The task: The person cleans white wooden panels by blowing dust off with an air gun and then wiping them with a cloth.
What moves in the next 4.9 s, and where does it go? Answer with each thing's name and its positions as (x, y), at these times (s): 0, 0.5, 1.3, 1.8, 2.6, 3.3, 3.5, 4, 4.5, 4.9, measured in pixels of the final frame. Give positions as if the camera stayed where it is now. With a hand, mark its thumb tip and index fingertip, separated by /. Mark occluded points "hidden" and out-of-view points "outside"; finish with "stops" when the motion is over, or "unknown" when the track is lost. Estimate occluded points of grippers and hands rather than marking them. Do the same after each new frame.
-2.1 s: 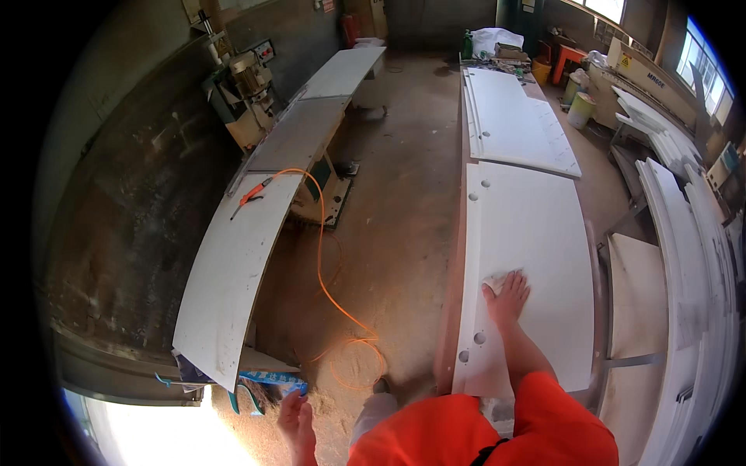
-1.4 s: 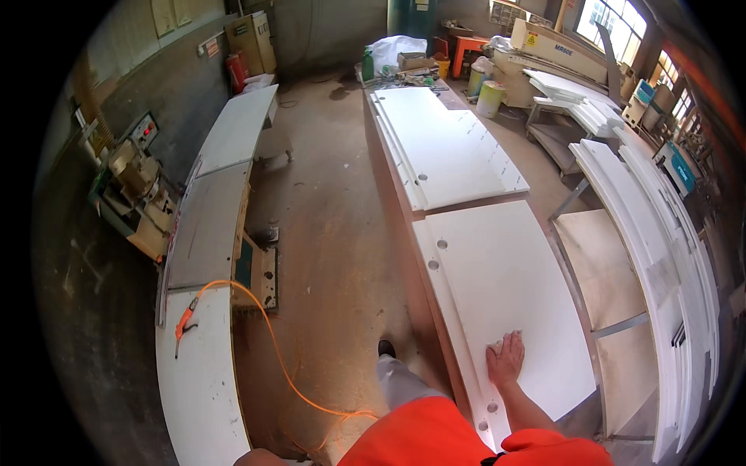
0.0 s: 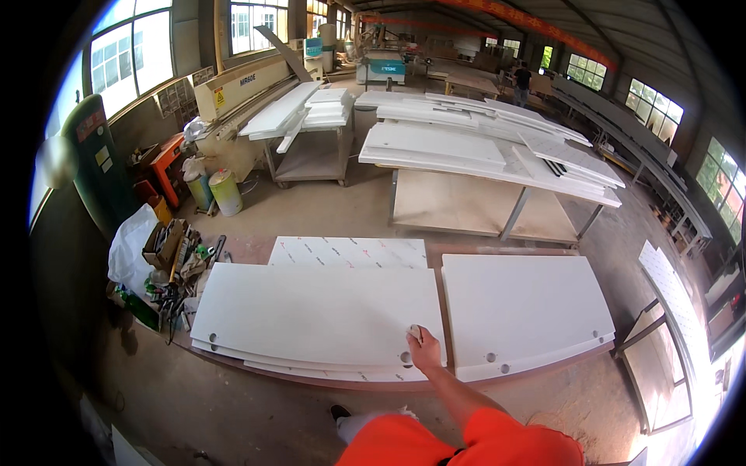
beige wiping cloth: (415, 333) (249, 314) (141, 306) (143, 305) (151, 307) (427, 405) (474, 371) (463, 331) (465, 367) (496, 274)
right hand: (406, 336)/(410, 328) (241, 316)/(246, 305) (141, 286)/(137, 291) (143, 288)/(139, 292) (150, 292)/(144, 299) (448, 401)/(444, 395) (476, 368)/(484, 363) (451, 348)/(451, 331) (457, 389)/(450, 370) (491, 274)/(502, 261)

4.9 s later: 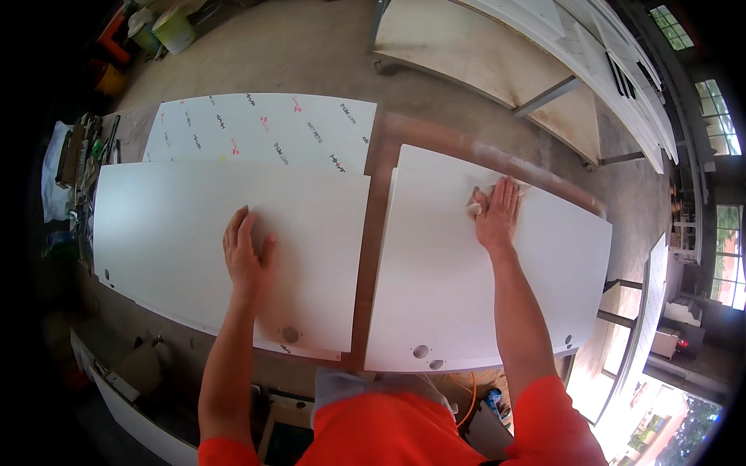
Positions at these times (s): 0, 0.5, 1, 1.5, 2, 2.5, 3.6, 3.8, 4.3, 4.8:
beige wiping cloth: (487, 202) (534, 215) (388, 204) (484, 178) (489, 188) (603, 226) (599, 262) (549, 249) (588, 293) (577, 329)
left hand: (269, 233)/(254, 212) (265, 238)/(252, 217) (263, 241)/(250, 221) (260, 240)/(248, 219) (436, 206)/(439, 178) (440, 206)/(448, 169) (446, 202)/(439, 165) (442, 202)/(434, 164) (439, 200)/(431, 162) (426, 189)/(426, 156)
right hand: (480, 200)/(506, 185) (507, 204)/(535, 199) (374, 215)/(383, 177) (484, 175)/(505, 162) (452, 195)/(478, 170) (596, 215)/(607, 217) (593, 257)/(607, 259) (522, 255)/(539, 232) (577, 272)/(590, 274) (575, 318)/(585, 326)

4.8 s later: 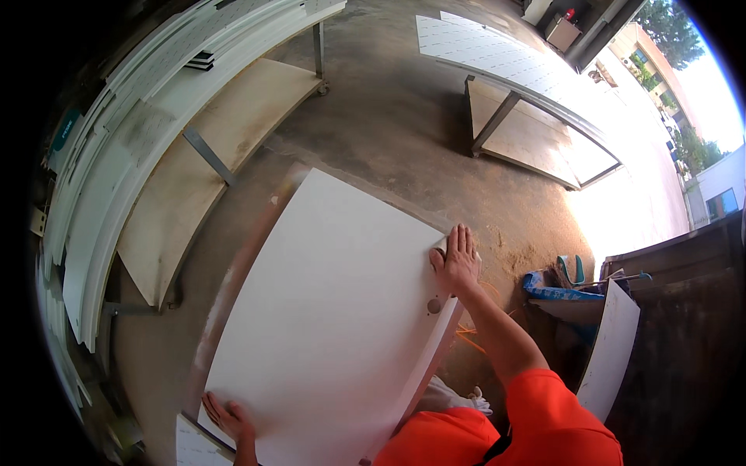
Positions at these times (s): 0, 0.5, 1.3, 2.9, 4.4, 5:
beige wiping cloth: (446, 250) (442, 287) (434, 312) (379, 397) (419, 365) (215, 376)
white panel with printed film backing: (326, 320) (326, 320) (326, 320) (325, 330) (373, 337) (369, 339)
left hand: (230, 402)/(208, 393) (227, 402)/(206, 394) (227, 398)/(206, 389) (212, 391)/(199, 385) outside/(349, 463) outside/(320, 464)
right hand: (426, 254)/(451, 230) (420, 289)/(447, 264) (401, 355)/(421, 318) (363, 407)/(373, 383) (421, 359)/(419, 345) (225, 404)/(210, 384)

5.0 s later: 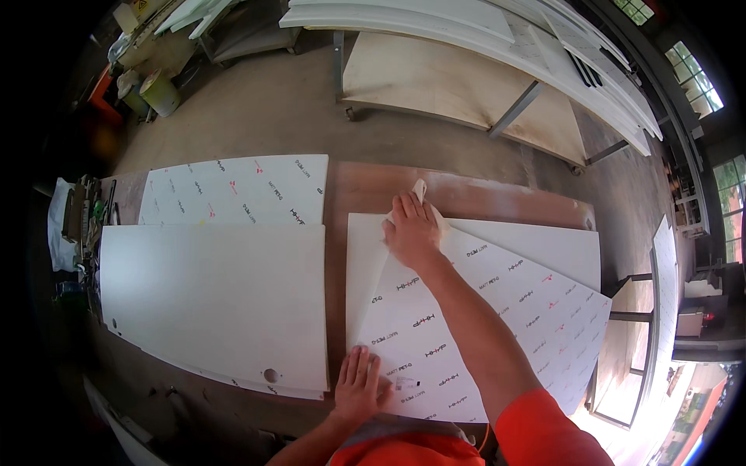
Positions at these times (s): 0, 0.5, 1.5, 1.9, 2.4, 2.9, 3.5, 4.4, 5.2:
beige wiping cloth: (423, 204) (427, 226) (501, 405) (547, 374) (567, 394) (603, 284) (550, 275) (564, 376) (582, 349)
white panel with printed film backing: (478, 326) (475, 332) (496, 339) (503, 328) (499, 327) (493, 324) (503, 331) (496, 325) (504, 321)
white panel with two hinge holes: (536, 242) (536, 242) (536, 242) (536, 242) (536, 242) (536, 242) (536, 242) (536, 242) (404, 250)
left hand: (390, 385)/(375, 360) (388, 399)/(362, 364) (400, 315)/(394, 280) (386, 313)/(385, 280) (378, 320)/(374, 284) (384, 330)/(382, 292) (387, 330)/(380, 292) (352, 363)/(319, 351) (365, 390)/(333, 391)
right hand: (385, 223)/(399, 197) (380, 238)/(402, 209) (470, 397)/(497, 390) (523, 366)/(547, 354) (555, 381)/(571, 385) (590, 265)/(602, 263) (526, 268)/(545, 254) (576, 364)/(566, 373) (587, 334)/(581, 343)

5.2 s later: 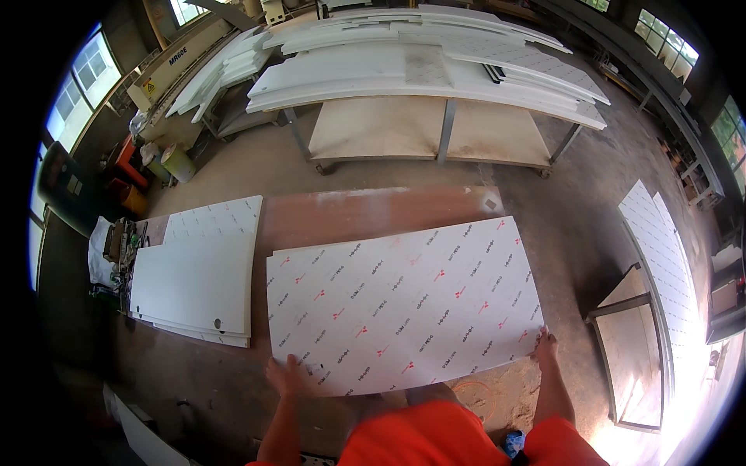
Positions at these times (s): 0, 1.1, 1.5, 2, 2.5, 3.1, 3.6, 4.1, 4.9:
beige wiping cloth: (540, 344) (545, 323) (547, 337) (544, 354) (550, 412) (553, 414) (553, 338) (535, 265) (495, 247)
white panel with printed film backing: (406, 305) (414, 285) (406, 236) stops
white panel with two hinge holes: (309, 248) (414, 388) (416, 389) (406, 400) (408, 430) (408, 421) (411, 340) (412, 310) (394, 307)
left hand: (290, 356)/(272, 356) (313, 369)/(283, 319) (289, 362)/(283, 366) (281, 392)/(282, 403) (281, 436)/(280, 442) (273, 418)/(277, 426) (273, 346)/(275, 362) (293, 329)/(274, 316) (299, 337)/(279, 321)
right hand: (541, 326)/(538, 337) (543, 315)/(545, 323) (550, 331)/(542, 338) (542, 348)/(541, 358) (550, 408)/(545, 412) (559, 407)/(547, 416) (555, 334)/(546, 343) (526, 268)/(531, 261) (470, 246)/(495, 235)

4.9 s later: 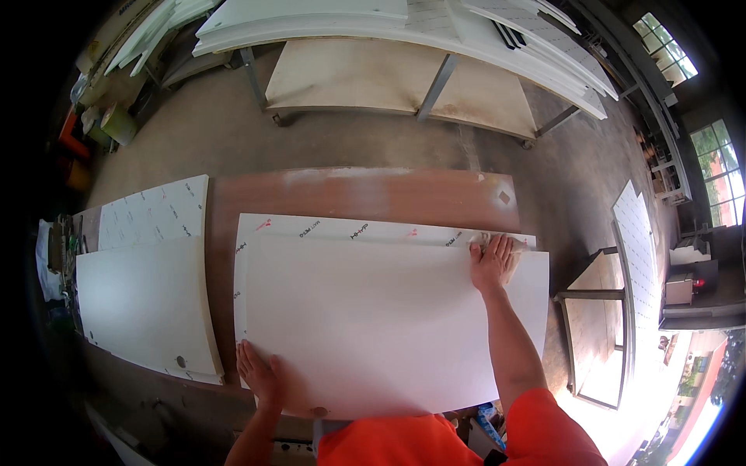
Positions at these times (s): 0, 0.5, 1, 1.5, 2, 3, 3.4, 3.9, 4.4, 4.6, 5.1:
beige wiping cloth: (501, 250) (255, 243) (258, 300) (266, 350) (266, 382) (210, 401) (130, 401) (92, 358) (67, 324) (62, 317) (64, 311)
white panel with two hinge holes: (390, 326) (364, 319) (336, 326) (317, 335) (201, 339) stops
left hand: (272, 357)/(244, 342) (286, 355)/(256, 340) (269, 368)/(238, 352) (260, 402)/(275, 394) (243, 400)/(275, 394) (189, 396)/(194, 384) (124, 404)/(120, 398) (92, 367)/(87, 361) unknown
right hand: (474, 246)/(501, 235) (237, 276)/(245, 240) (249, 337)/(248, 300) (266, 396)/(255, 353) (264, 400)/(251, 375) (186, 388)/(187, 388) (122, 382)/(127, 390) (92, 336)/(95, 348) (58, 307)/(62, 311) (55, 299)/(57, 304) (58, 295)/(59, 296)

